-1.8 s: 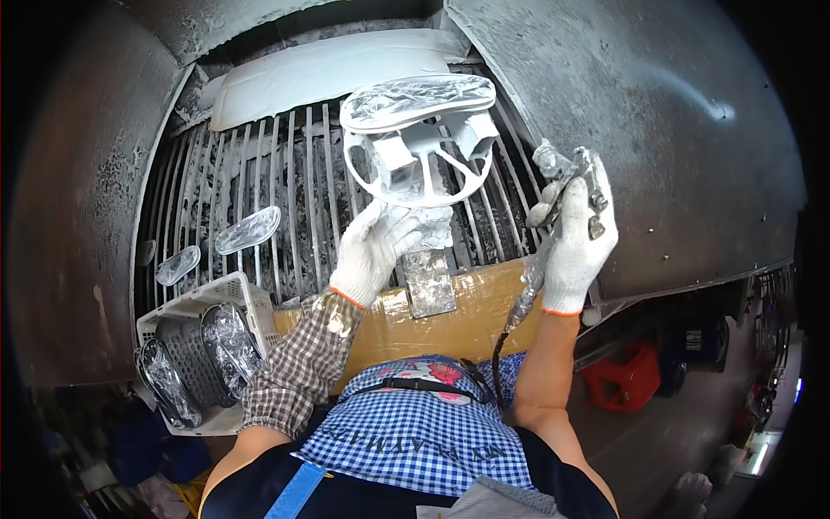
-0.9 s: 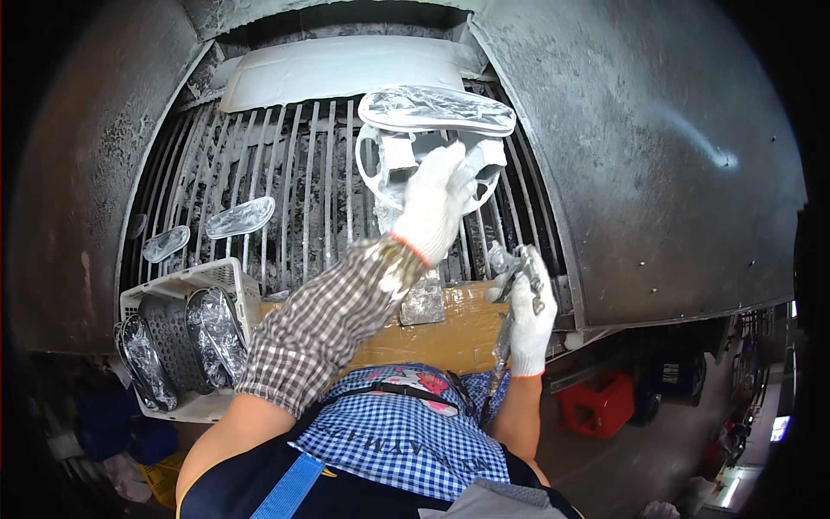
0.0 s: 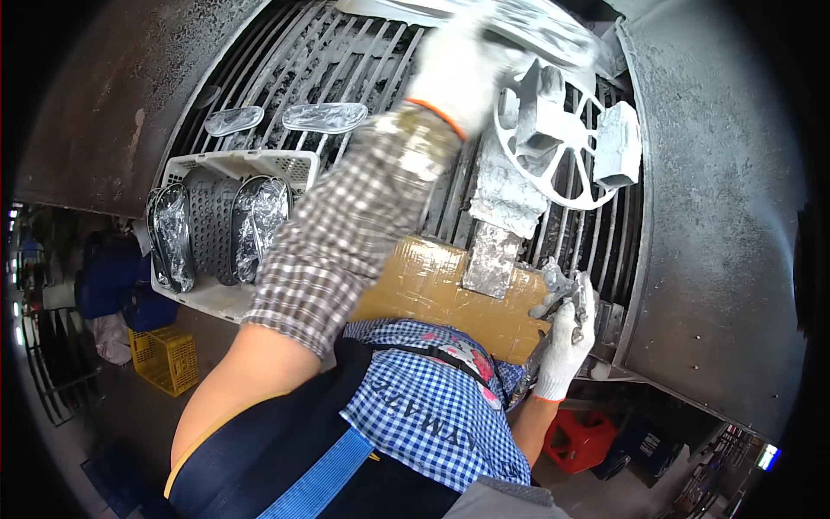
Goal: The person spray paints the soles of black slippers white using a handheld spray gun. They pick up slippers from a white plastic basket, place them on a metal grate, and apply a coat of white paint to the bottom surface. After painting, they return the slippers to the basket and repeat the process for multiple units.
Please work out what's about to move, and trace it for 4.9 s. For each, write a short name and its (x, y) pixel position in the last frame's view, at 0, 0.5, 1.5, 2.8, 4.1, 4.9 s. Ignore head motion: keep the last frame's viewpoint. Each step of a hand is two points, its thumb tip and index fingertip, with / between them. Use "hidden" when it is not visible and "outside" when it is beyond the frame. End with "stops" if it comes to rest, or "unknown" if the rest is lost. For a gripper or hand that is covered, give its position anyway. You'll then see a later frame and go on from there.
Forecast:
metal spray gun: (565, 293) (557, 288) (545, 282) (554, 285) (577, 307) (648, 214)
plastic-masked slipper sole: (525, 26) (397, 174) (385, 152) stops
plastic-masked slipper sole: (261, 226) (261, 226) (264, 220) (189, 72) (599, 93) (595, 99)
left hand: (517, 54)/(515, 42) (400, 171)/(403, 166) (284, 183)/(262, 171) (134, 115)/(120, 101) (551, 50)/(541, 41) (516, 185)/(521, 179)
right hand: (565, 304)/(580, 276) (556, 303)/(571, 276) (553, 290)/(560, 266) (555, 291)/(571, 266) (569, 312)/(584, 291) (648, 242)/(675, 192)

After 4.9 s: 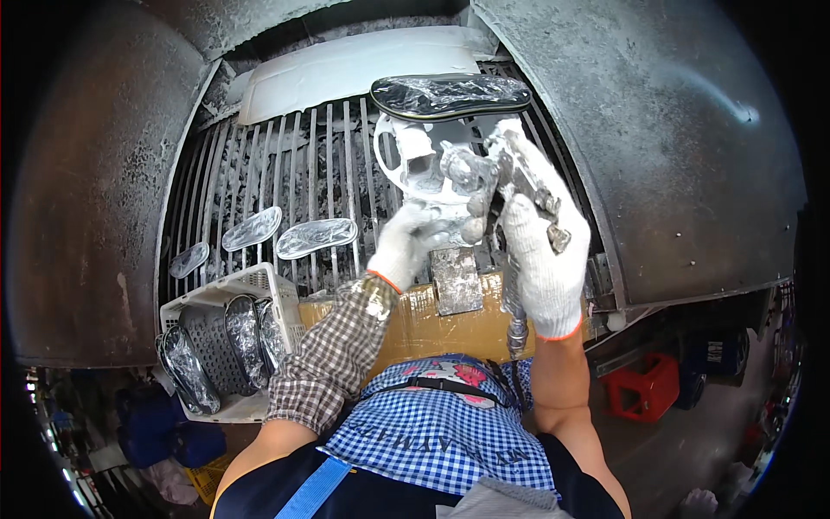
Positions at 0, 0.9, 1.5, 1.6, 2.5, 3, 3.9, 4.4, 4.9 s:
metal spray gun: (493, 179) (546, 173) (561, 177) (566, 178) (589, 193) (601, 211) (577, 205) (567, 187) (564, 174)
left hand: (427, 212)/(430, 204) (442, 209)/(454, 195) (443, 209)/(457, 197) (439, 210)/(450, 197) (403, 201)/(412, 183) (394, 203)/(402, 193) (378, 195)/(398, 184) (360, 178)/(373, 171) (365, 180)/(378, 172)
right hand: (502, 203)/(514, 140) (555, 172)/(559, 139) (568, 177)/(570, 144) (578, 176)/(579, 145) (607, 194)/(606, 164) (613, 220)/(613, 186) (597, 212)/(595, 176) (574, 191)/(576, 160) (574, 173)/(579, 143)

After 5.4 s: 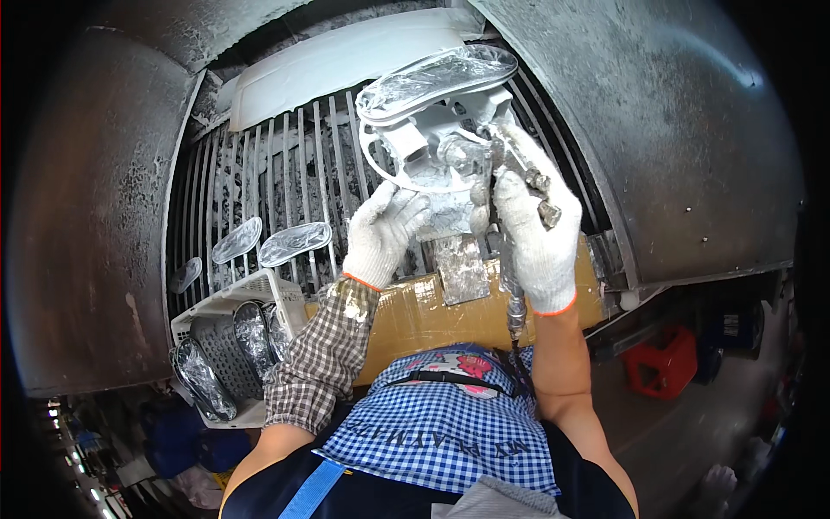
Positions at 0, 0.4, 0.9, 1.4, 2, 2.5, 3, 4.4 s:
metal spray gun: (490, 166) (525, 155) (560, 163) (572, 183) (574, 190) (591, 200) (585, 206) (549, 157)
left hand: (381, 193)/(402, 178) (378, 193)/(400, 174) (364, 187)/(388, 169) (350, 180)/(364, 171) (421, 199)/(436, 190) (397, 194)/(414, 187) (366, 186)/(380, 176) (383, 206)/(398, 195)
right hand: (505, 172)/(505, 127) (532, 164)/(538, 125) (570, 164)/(575, 130) (586, 187)/(592, 147) (595, 193)/(598, 154) (614, 204)/(618, 165) (607, 218)/(604, 175) (562, 158)/(563, 121)

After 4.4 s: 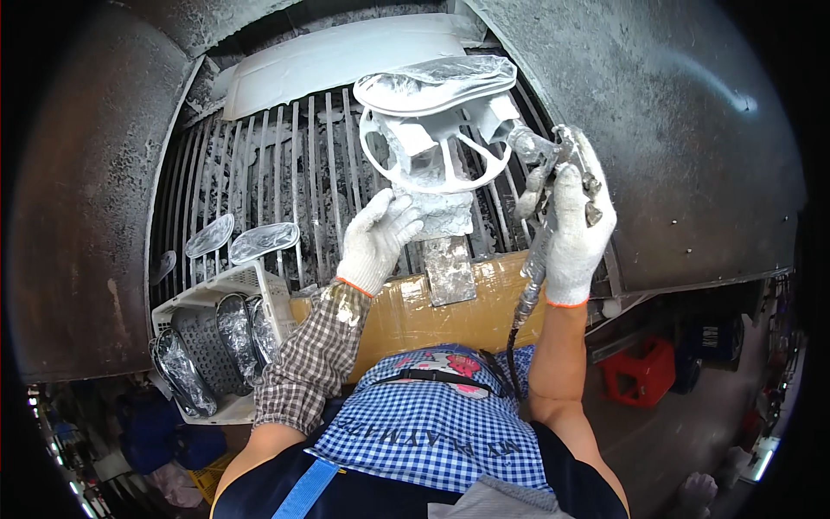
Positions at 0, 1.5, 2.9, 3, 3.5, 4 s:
metal spray gun: (551, 165) (553, 259) (513, 274) (508, 272) (491, 270) (488, 270)
plastic-masked slipper sole: (434, 83) (444, 80) (330, 195) (312, 192) (278, 206) (278, 206)
left hand: (378, 203)/(392, 194) (482, 111)/(469, 94) (327, 203)/(329, 195) (316, 201)/(325, 200) (246, 261)/(255, 260) (238, 307)/(228, 296)
right hand: (564, 166)/(565, 132) (534, 280)/(561, 232) (503, 296)/(518, 245) (498, 294)/(510, 243) (488, 287)/(494, 242) (487, 291)/(489, 246)

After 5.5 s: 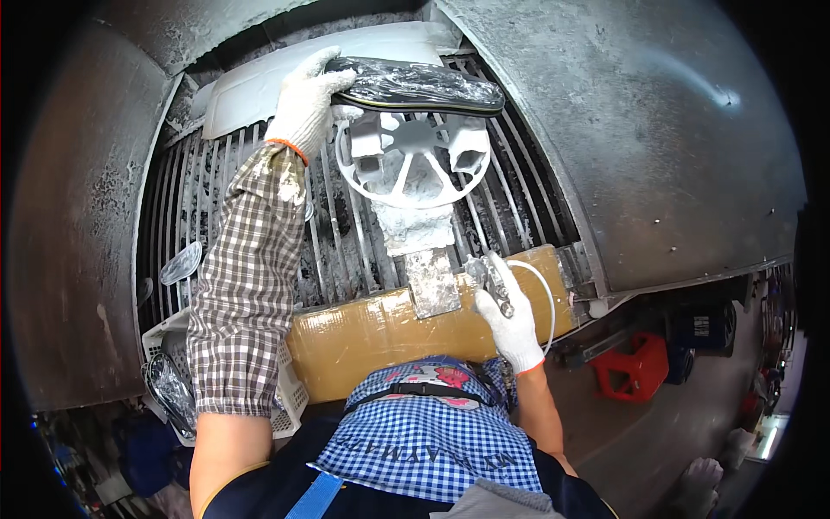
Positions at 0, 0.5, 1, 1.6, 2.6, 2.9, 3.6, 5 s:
metal spray gun: (488, 280) (489, 279) (495, 269) (436, 169) (519, 170) (534, 173) (560, 198) (515, 194)
left hand: (347, 72)/(342, 53) (351, 78)/(339, 60) (326, 110)/(307, 101) (414, 214)/(422, 199) (410, 214)/(421, 203) (406, 214)/(418, 202) (370, 204)/(383, 193) (352, 198)/(370, 183)
right hand: (479, 295)/(489, 261) (480, 293)/(492, 259) (488, 282)/(502, 243) (441, 191)/(447, 131) (524, 175)/(530, 138) (541, 175)/(549, 141) (580, 201)/(582, 168) (532, 201)/(531, 161)

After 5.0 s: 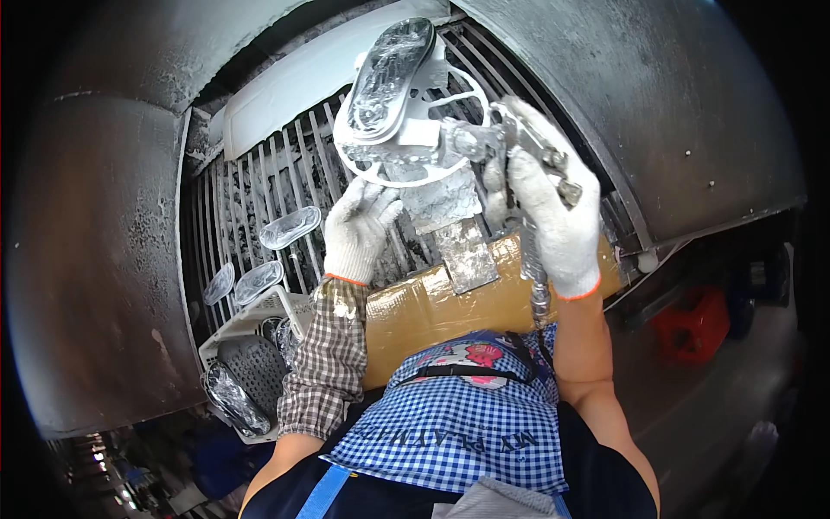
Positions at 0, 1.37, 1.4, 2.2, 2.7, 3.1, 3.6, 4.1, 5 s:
metal spray gun: (495, 149) (531, 124) (529, 125) (529, 126) (558, 134) (578, 149) (563, 162) (533, 172) (490, 144)
left hand: (354, 190)/(374, 169) (362, 189)/(377, 171) (366, 190)/(381, 172) (382, 188)/(398, 172) (359, 191)/(378, 172) (341, 185)/(353, 172) (400, 188)/(421, 172) (363, 191)/(382, 170) (359, 201)/(372, 186)
right hand: (514, 153)/(510, 107) (527, 130)/(539, 95) (522, 132)/(534, 94) (535, 127)/(540, 86) (567, 142)/(572, 98) (588, 161)/(592, 111) (584, 177)/(581, 120) (560, 185)/(556, 125) (501, 148)/(502, 102)

